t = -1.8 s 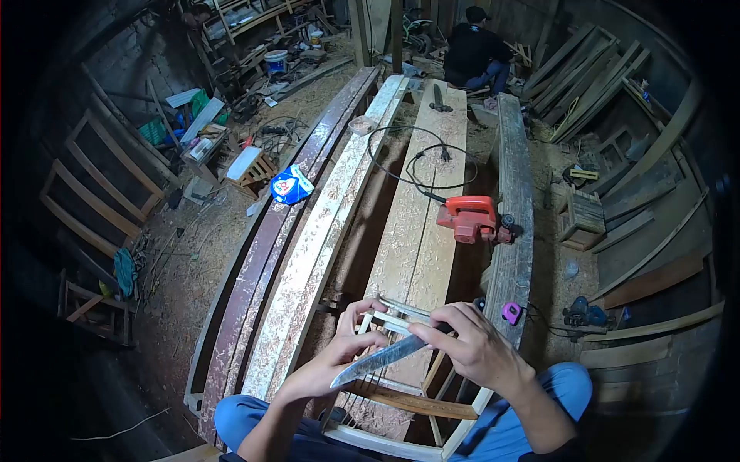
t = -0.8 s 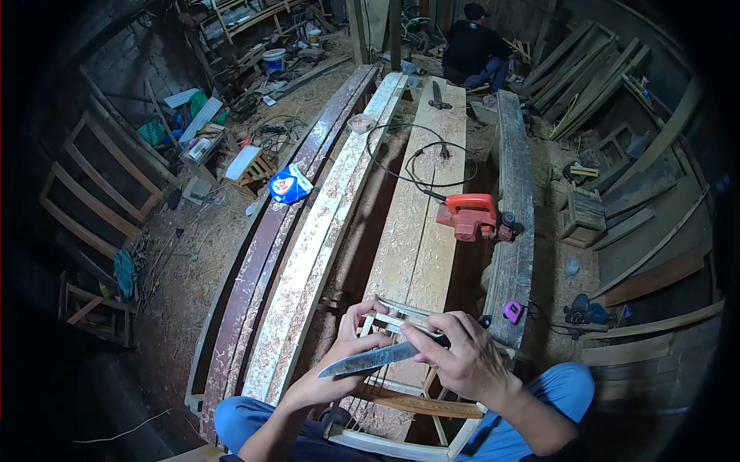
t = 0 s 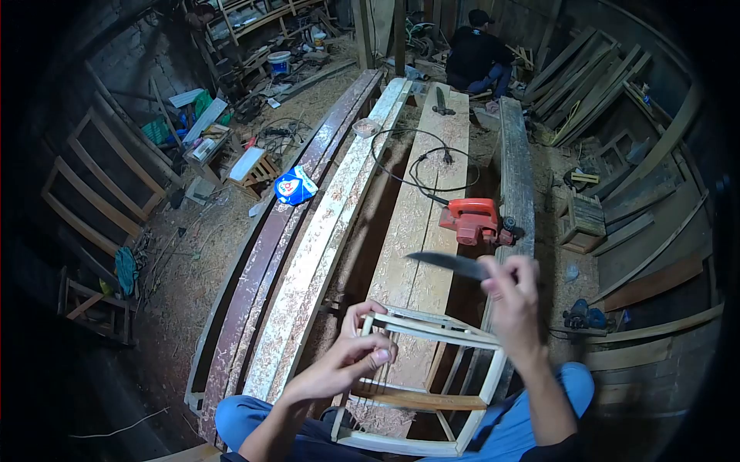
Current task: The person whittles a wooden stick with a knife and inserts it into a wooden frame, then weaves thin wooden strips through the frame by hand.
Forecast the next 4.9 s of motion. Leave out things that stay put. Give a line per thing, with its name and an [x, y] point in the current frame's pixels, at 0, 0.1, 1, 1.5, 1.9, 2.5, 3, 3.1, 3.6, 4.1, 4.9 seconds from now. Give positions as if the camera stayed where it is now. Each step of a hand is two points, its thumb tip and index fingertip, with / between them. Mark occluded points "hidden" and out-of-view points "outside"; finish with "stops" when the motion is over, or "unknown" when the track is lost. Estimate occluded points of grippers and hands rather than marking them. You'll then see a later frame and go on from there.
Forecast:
knife with black handle: [468, 268] [467, 279] [399, 346] [425, 315] [405, 340] [421, 329] [417, 328] [420, 326] [441, 316] [460, 291] [453, 307]
wooden cage frame: [419, 383] [414, 384] [417, 382] [418, 379] [417, 380] [423, 379] [433, 371] [435, 371] [431, 376] [432, 382] [436, 383]
thin wooden stick: [377, 383] [372, 382] [383, 380] [390, 374] [387, 377] [391, 375] [404, 367] [405, 367] [402, 371] [404, 379] [406, 377]
left hand: [390, 356]/[388, 358] [390, 351]/[386, 355] [395, 347]/[399, 339] [404, 345]/[407, 336] [402, 343]/[404, 335] [409, 348]/[411, 340] [418, 338]/[416, 325] [417, 335]/[415, 323] [414, 338]/[411, 328] [418, 349]/[418, 338] [421, 349]/[419, 342]
right hand: [479, 285]/[477, 265] [483, 291]/[484, 271] [416, 364]/[419, 338] [445, 336]/[437, 316] [423, 363]/[418, 342] [440, 350]/[437, 330] [433, 349]/[434, 330] [437, 345]/[437, 326] [457, 337]/[457, 319] [475, 314]/[475, 298] [464, 327]/[467, 311]

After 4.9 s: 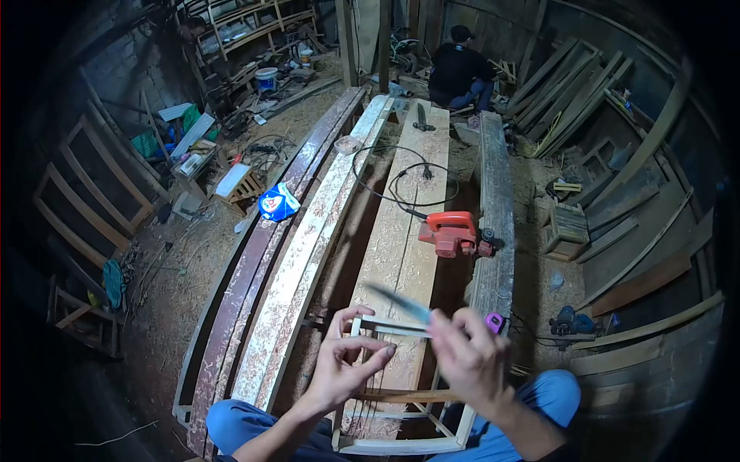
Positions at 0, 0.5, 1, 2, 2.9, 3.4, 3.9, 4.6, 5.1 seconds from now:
knife with black handle: [422, 313] [425, 314] [420, 320] [390, 345] [402, 339] [392, 371] [393, 375] [418, 319] [393, 374]
thin wooden stick: [380, 381] [382, 387] [381, 381] [381, 382] [374, 380] [366, 392] [365, 392] [370, 404] [366, 395]
left hand: [393, 355]/[391, 348] [394, 358]/[391, 354] [394, 353]/[393, 346] [390, 356]/[387, 353] [375, 355]/[383, 343] [379, 380]/[386, 375] [376, 387]/[384, 382] [386, 394]/[390, 396] [369, 391]/[382, 381]
right hand: [434, 332]/[435, 316] [440, 334]/[442, 316] [433, 338]/[435, 322] [406, 361]/[408, 345] [421, 343]/[418, 318] [402, 378]/[386, 345] [403, 388]/[382, 345] [420, 330]/[422, 293] [403, 383]/[383, 346]

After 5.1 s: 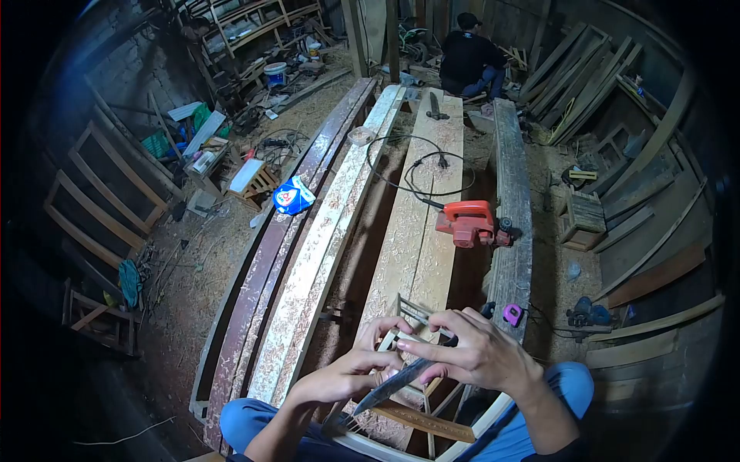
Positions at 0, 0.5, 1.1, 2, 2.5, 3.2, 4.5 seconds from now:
knife with black handle: [412, 371] [416, 366] [406, 370] [403, 379] [405, 350] [403, 349] [407, 337]
wooden cage frame: [421, 395] [417, 396] [419, 390] [416, 395] [417, 395] [418, 385] [422, 379]
thin wooden stick: [384, 392] [381, 395] [384, 390] [381, 396] [383, 393] [388, 380] [394, 374]
left hand: [386, 387]/[400, 377] [395, 388]/[397, 385] [395, 381]/[393, 383] [393, 388]/[388, 386] [396, 372]/[402, 336] [395, 362]/[402, 351] [403, 348]/[402, 315]
right hand: [422, 379]/[402, 341] [425, 371]/[411, 331] [416, 379]/[404, 348] [413, 390]/[392, 353] [416, 362]/[404, 323] [410, 362]/[408, 329] [419, 350]/[422, 323]

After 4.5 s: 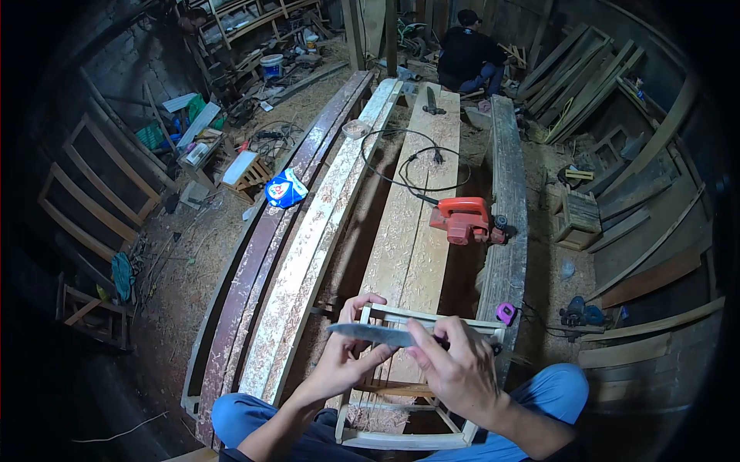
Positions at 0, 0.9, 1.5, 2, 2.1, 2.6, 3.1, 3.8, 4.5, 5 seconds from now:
knife with black handle: [399, 338] [397, 334] [408, 325] [402, 331] [398, 334] [449, 278] [403, 328] [397, 333] [428, 300] [429, 297]
thin wooden stick: [385, 375] [400, 380] [402, 373] [398, 375] [400, 377] [404, 379] [401, 373] [399, 375] [403, 374] [389, 365]
left hand: [394, 349]/[394, 315] [406, 345]/[401, 339] [407, 337]/[402, 334] [402, 339]/[399, 330] [402, 340]/[399, 331] [409, 349]/[404, 347] [404, 339]/[401, 330] [403, 340]/[398, 322] [406, 344]/[402, 338] [397, 336]/[395, 331]
right hand: [411, 351]/[414, 324] [412, 353]/[416, 325] [419, 339]/[425, 317] [413, 344]/[420, 322] [410, 345]/[417, 322] [458, 294]/[465, 278] [414, 343]/[418, 315] [411, 346]/[415, 318] [437, 316]/[444, 297] [435, 314]/[443, 292]

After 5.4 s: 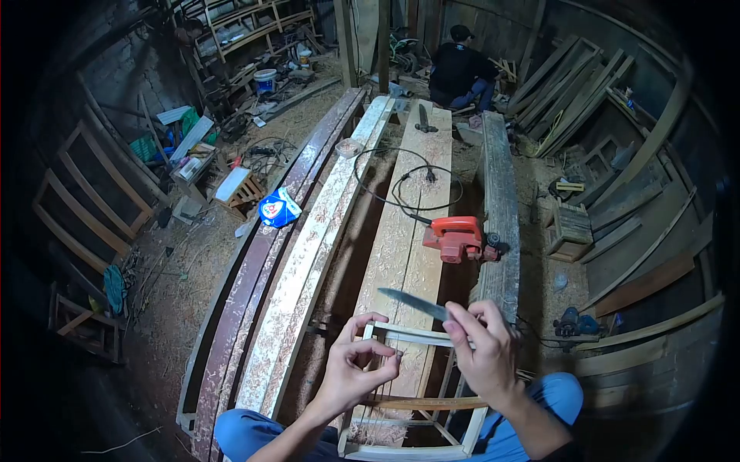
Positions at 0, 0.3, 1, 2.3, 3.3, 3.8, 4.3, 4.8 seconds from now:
knife with black handle: [437, 311] [432, 311] [434, 317] [418, 322] [492, 314] [512, 304] [498, 300] [492, 300]
wooden cage frame: [416, 394] [413, 390] [410, 390] [396, 374] [398, 368] [379, 374] stops
thin wooden stick: [390, 389] [383, 379] [379, 382] [364, 365] hidden hidden hidden hidden
left hand: [399, 360]/[396, 353] [389, 353]/[385, 332] [386, 360]/[384, 343] [372, 338]/[368, 320] [397, 338]/[390, 299] [522, 334]/[522, 307] [516, 323]/[514, 303] [508, 328]/[512, 305]
right hand: [443, 324]/[452, 304] [430, 344]/[439, 300] [433, 342]/[442, 298] [428, 335]/[431, 306] [512, 340]/[511, 305] [530, 328]/[528, 305] [503, 315]/[503, 304] [501, 317]/[501, 302]

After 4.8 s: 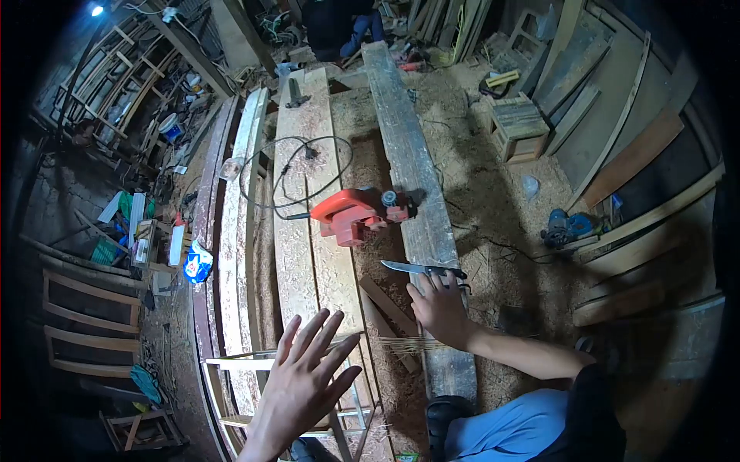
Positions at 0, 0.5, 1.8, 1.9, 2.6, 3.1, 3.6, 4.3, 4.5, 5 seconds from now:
wooden cage frame: [289, 410] [301, 398] [338, 417] [338, 417] [337, 417] [337, 417] [336, 418] [335, 417] [330, 417] [329, 418]
left hand: [357, 369]/[355, 335] [217, 407]/[186, 371] [227, 407]/[209, 375] [227, 406]/[209, 375] [224, 406]/[206, 375] [225, 406]/[207, 377] [225, 407]/[206, 376] [220, 401]/[208, 378] [212, 397]/[203, 381] [212, 399]/[206, 387]
right hand: [417, 303]/[412, 283] [258, 413]/[244, 397] [235, 401]/[233, 396] [236, 400]/[235, 395] [236, 397]/[236, 391] [232, 398]/[232, 397] [246, 400]/[248, 400] [227, 402]/[231, 392] stops

